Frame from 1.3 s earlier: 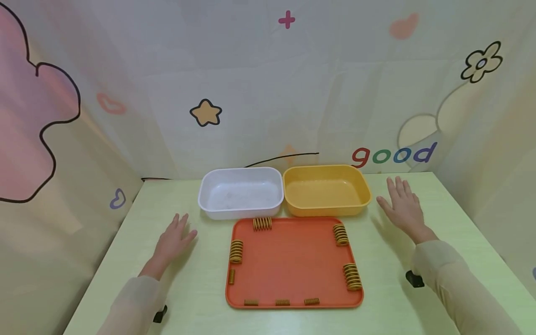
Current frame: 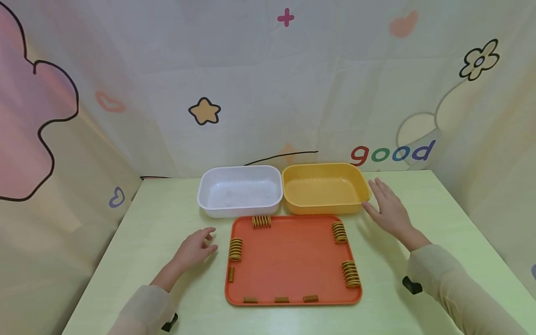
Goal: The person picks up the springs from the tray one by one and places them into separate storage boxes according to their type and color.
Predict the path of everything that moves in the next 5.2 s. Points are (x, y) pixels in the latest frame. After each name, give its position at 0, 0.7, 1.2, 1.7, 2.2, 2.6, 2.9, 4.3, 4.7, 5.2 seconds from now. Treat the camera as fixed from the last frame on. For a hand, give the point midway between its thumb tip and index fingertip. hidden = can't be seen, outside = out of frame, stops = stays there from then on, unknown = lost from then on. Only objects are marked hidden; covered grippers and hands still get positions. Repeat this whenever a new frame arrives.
left hand: (223, 233) (231, 236) (235, 240) (238, 239) (239, 238) (238, 238) (238, 237) (237, 242) stops
right hand: (362, 190) (356, 194) (351, 195) (346, 195) (338, 197) (329, 199) (321, 202) (290, 216) (283, 218) (278, 218)

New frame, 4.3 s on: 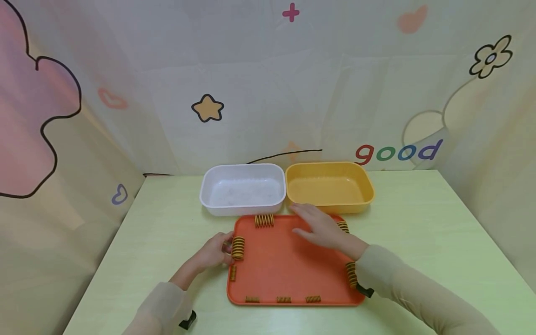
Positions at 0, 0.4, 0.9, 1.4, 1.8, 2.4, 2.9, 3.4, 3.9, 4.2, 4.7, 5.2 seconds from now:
large yellow coil spring: (264, 221) (264, 221) (264, 221) (264, 221) (264, 221) (264, 221) (263, 221) (264, 221) (267, 220) (269, 218) (272, 212) (279, 201)
right hand: (293, 215) (287, 217) (281, 217) (276, 216) (272, 216) (269, 216) (268, 218) (271, 219) (273, 217) (275, 214) (279, 210) (285, 201)

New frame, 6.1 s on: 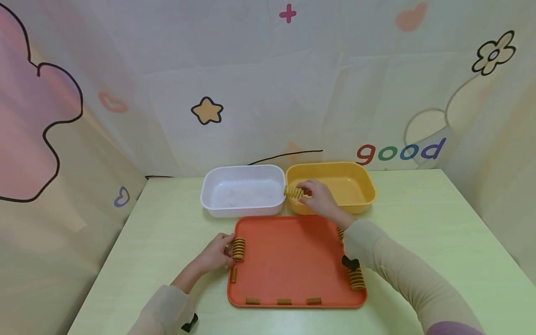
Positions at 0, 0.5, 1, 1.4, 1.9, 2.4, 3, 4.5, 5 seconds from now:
large yellow coil spring: (294, 193) (300, 189) (304, 187) (305, 189) (307, 190) (308, 191) (309, 193) (308, 205) (308, 205)
right hand: (298, 192) (304, 188) (308, 187) (309, 188) (309, 188) (310, 190) (311, 191) (320, 192) (315, 195)

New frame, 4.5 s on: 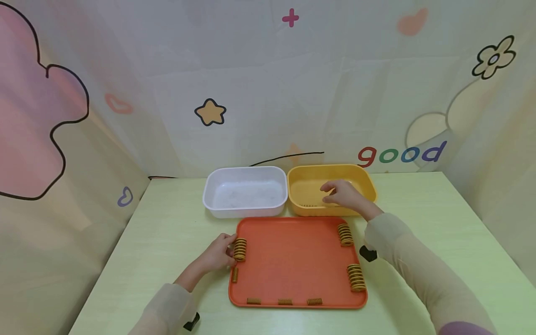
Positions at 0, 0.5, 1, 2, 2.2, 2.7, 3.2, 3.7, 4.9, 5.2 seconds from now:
right hand: (321, 193) (317, 196) (315, 200) (326, 216) (328, 217) (334, 223) (338, 225) (339, 227) stops

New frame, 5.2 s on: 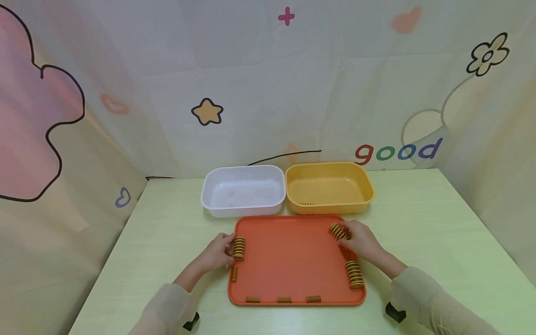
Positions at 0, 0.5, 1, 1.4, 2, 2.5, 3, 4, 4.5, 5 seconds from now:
large yellow coil spring: (338, 232) (338, 233) (337, 232) (336, 231) (332, 225) (326, 216) (320, 211) (306, 202) (298, 197) (288, 193)
right hand: (336, 228) (337, 230) (338, 230) (336, 228) (332, 223) (327, 216) (321, 210) (308, 202) (299, 196) (291, 193)

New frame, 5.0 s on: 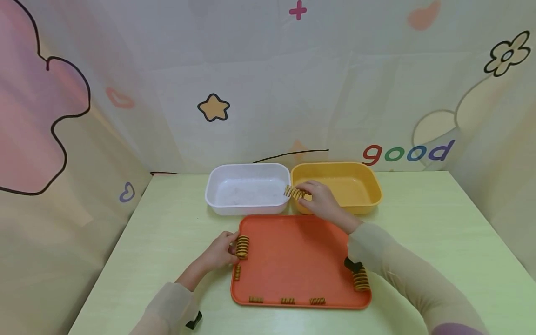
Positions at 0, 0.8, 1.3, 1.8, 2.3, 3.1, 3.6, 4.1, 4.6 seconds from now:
large yellow coil spring: (294, 193) (281, 189) (284, 186) (296, 181) (297, 181) (284, 184) (274, 188) (268, 193) (265, 196)
right hand: (297, 193) (286, 189) (288, 186) (298, 181) (299, 181) (287, 184) (277, 188) (272, 192) (271, 193)

